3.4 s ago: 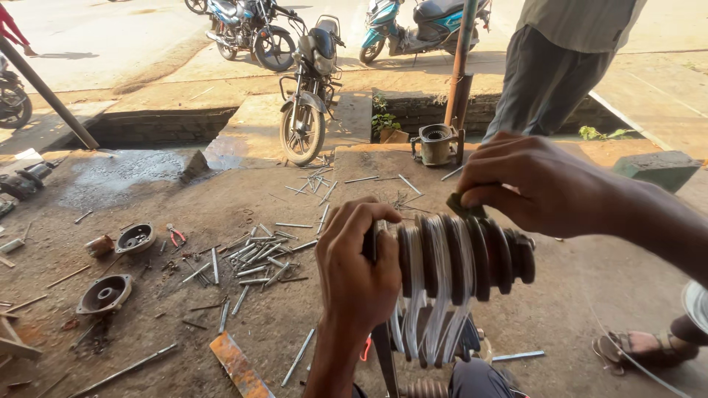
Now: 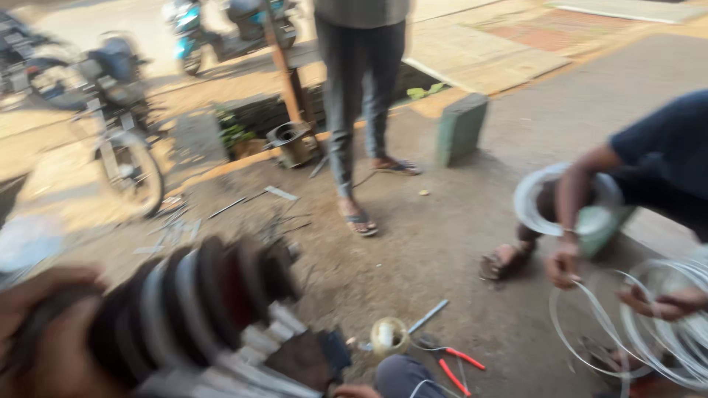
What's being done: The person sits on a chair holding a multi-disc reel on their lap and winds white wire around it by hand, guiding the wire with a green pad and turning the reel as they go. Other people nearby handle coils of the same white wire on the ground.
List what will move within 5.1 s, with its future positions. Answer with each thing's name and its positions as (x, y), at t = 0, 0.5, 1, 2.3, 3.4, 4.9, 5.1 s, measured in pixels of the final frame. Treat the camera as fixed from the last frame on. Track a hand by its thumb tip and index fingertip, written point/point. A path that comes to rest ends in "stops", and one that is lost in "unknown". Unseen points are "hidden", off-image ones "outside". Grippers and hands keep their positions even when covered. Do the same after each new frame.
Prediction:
multi-disc winding reel: (194, 315) outside (248, 283) (254, 366) (209, 304) (206, 289) (220, 301)
green pad: hidden hidden hidden (282, 245) (362, 390) (354, 388) (355, 349)
white wire: (205, 321) (265, 295) (315, 274) (300, 356) (278, 314) (268, 306) (254, 340)
left hand: (54, 311)/(69, 289) (37, 283)/(60, 264) (119, 259)/(131, 240) (119, 340)/(132, 302) (69, 289)/(85, 255) (78, 271)/(91, 255) (98, 275)/(108, 259)

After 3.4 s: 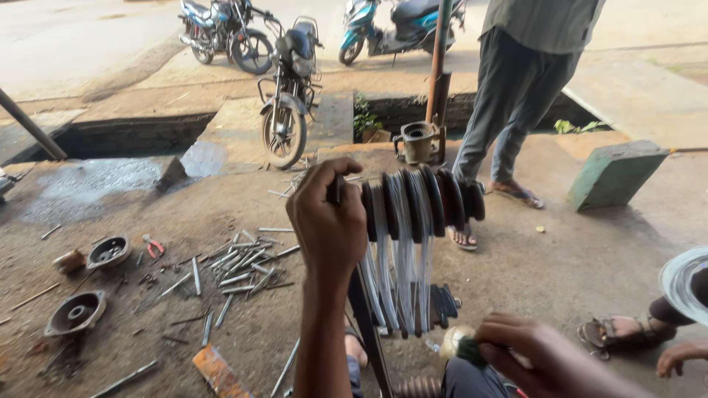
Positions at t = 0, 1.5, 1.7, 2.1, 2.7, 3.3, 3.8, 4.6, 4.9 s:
multi-disc winding reel: (409, 227) (403, 219) (415, 228) (435, 254) (405, 258) (428, 243) (429, 247) (399, 215) (413, 227)
green pad: (469, 350) (459, 348) (498, 302) (442, 206) (461, 243) (499, 316) (422, 213) (435, 338) (471, 265)
white wire: (418, 265) (409, 257) (422, 265) (440, 276) (391, 300) (434, 268) (425, 272) (406, 253) (424, 257)
left hand: (341, 185)/(355, 169) (342, 177)/(350, 171) (355, 183)/(363, 176) (370, 216)/(376, 208) (333, 221)/(341, 210) (363, 192)/(374, 184) (354, 216)/(365, 202) (335, 176)/(343, 164) (349, 186)/(357, 174)
right hand: (485, 356)/(484, 353) (468, 345)/(466, 341) (511, 301)/(516, 302) (461, 211)/(448, 206) (427, 368)/(421, 362) (505, 296)/(514, 293) (430, 224)/(423, 221) (441, 329)/(442, 333) (493, 253)/(504, 270)

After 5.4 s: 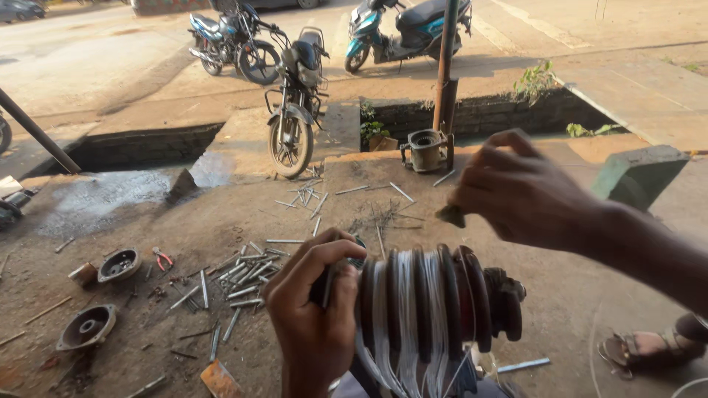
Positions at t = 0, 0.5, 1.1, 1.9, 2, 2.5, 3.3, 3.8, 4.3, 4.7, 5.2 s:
multi-disc winding reel: (429, 310) (390, 293) (402, 273) (387, 254) (392, 249) (406, 262) (395, 258) (408, 259) (392, 270) (401, 260) (412, 269)
green pad: (450, 214) (438, 385) (482, 277) (431, 364) (438, 375) (433, 163) (443, 381) (462, 160) (456, 284) (453, 375) (438, 172)
white wire: (437, 326) (400, 323) (417, 312) (410, 283) (415, 274) (420, 293) (417, 288) (423, 287) (418, 308) (418, 290) (429, 300)
left hand: (342, 265)/(354, 251) (311, 257)/(322, 247) (336, 226)/(345, 222) (314, 209)/(326, 206) (319, 205)/(330, 202) (332, 218)/(344, 214) (320, 215)/(333, 207) (337, 219)/(347, 212) (316, 236)/(325, 228) (329, 220)/(340, 209) (341, 233)/(352, 224)
right hand: (467, 207)/(460, 210) (440, 391)/(440, 390) (509, 282)/(524, 295) (439, 369)/(436, 359) (446, 377)/(443, 368) (453, 172)/(454, 171) (451, 388)/(454, 388) (498, 165)/(495, 180) (451, 367)/(447, 367) (462, 372)/(461, 355) (455, 180)/(454, 186)

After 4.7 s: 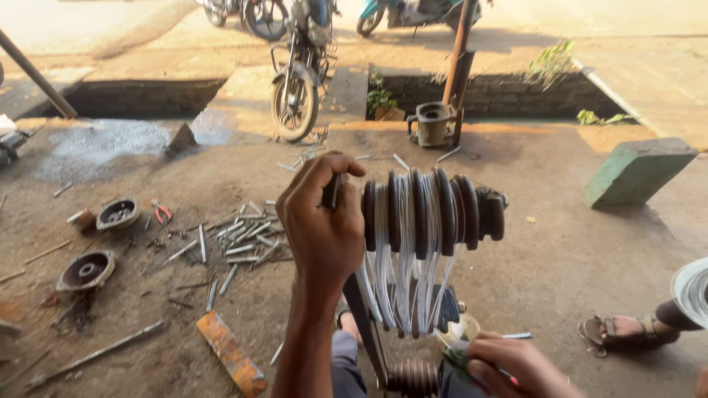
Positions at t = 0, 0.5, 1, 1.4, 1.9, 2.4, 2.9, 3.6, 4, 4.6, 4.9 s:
multi-disc winding reel: (418, 234) (431, 246) (407, 246) (415, 234) (414, 244) (405, 238) (421, 240) (399, 241) (403, 231) (413, 233) (405, 235)
green pad: (456, 358) (466, 141) (425, 358) (530, 289) (477, 332) (448, 356) (477, 155) (458, 278) (448, 341) hidden hidden
white wire: (427, 268) (439, 279) (411, 283) (425, 270) (422, 279) (414, 269) (431, 271) (386, 280) (412, 267) stops
left hand: (342, 182)/(354, 172) (354, 198)/(368, 189) (330, 197)/(344, 185) (342, 184)/(353, 172) (340, 203)/(350, 193) (327, 188)/(343, 178) (350, 195)/(360, 185) (324, 202)/(334, 188) (333, 183)/(347, 171) (343, 198)/(352, 185) (330, 196)/(341, 185)
right hand: (466, 356)/(466, 339) (485, 151)/(482, 158) (430, 361)/(434, 361) (538, 291)/(547, 309) (442, 246)/(434, 238) (446, 367)/(454, 373) (485, 163)/(490, 167) (429, 331)/(426, 329) (461, 331)/(467, 311) (438, 216)/(436, 214) (421, 294)/(419, 291)

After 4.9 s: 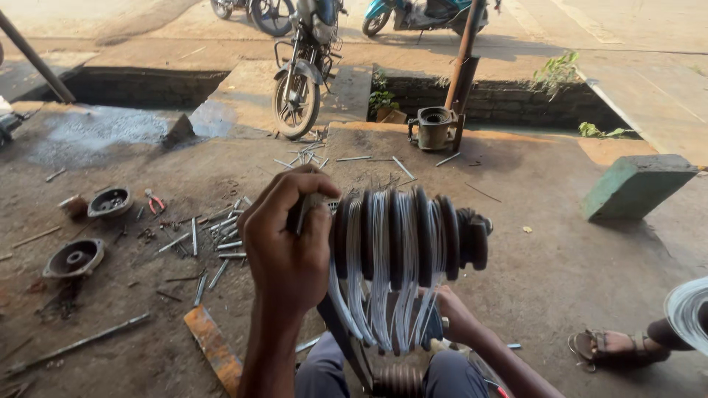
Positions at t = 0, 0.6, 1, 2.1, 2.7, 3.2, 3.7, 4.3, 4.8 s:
multi-disc winding reel: (398, 254) (387, 243) (419, 221) (409, 226) (383, 286) (422, 224) (424, 247) (416, 266) (392, 231)
green pad: hidden hidden (423, 336) (428, 358) (433, 357) (438, 356) (548, 372) (464, 367) (419, 364)
white wire: (409, 282) (418, 256) (445, 246) (446, 254) (439, 255) (433, 256) (430, 272) (426, 299) (404, 264)
left hand: (315, 205)/(328, 193) (327, 182)/(333, 171) (341, 179)/(347, 177) (334, 174)/(343, 170) (341, 171)/(343, 165) (351, 167)/(356, 165) (351, 177)/(363, 172) (337, 212)/(351, 201) (317, 172)/(332, 166)
right hand: (414, 308)/(412, 304) (377, 311)/(379, 312) (434, 341)/(431, 347) (442, 364)/(434, 355) unknown

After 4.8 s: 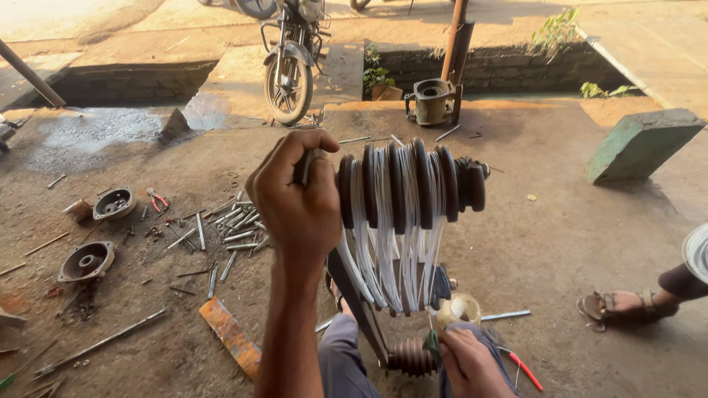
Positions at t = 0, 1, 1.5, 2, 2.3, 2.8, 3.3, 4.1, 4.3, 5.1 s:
multi-disc winding reel: (398, 212) (409, 215) (387, 207) (412, 221) (413, 225) (390, 220) (411, 219) (402, 212) (404, 214) (407, 219)
green pad: (434, 342) (443, 333) (448, 328) (447, 156) (437, 245) (428, 335) (487, 140) (427, 316) (438, 324) hidden
white wire: (412, 243) (417, 257) (396, 237) (423, 249) (426, 266) (395, 257) (420, 248) (407, 252) (413, 246) (422, 260)
left hand: (314, 156)/(330, 149) (323, 168)/(337, 160) (307, 156)/(325, 144) (334, 172)/(345, 162) (330, 179)/(340, 169) (307, 172)/(321, 160) (335, 167)/(350, 157) (328, 167)/(342, 153) (329, 168)/(343, 149) (332, 179)/(342, 165)
right hand: (442, 341)/(441, 335) (435, 271)/(432, 270) (459, 328)/(458, 313) (459, 153)/(454, 160) (446, 224)/(444, 222) (436, 338)/(432, 329) (516, 153)/(514, 156) (431, 317)/(434, 319) (446, 332)/(440, 321) (428, 225)/(426, 227)

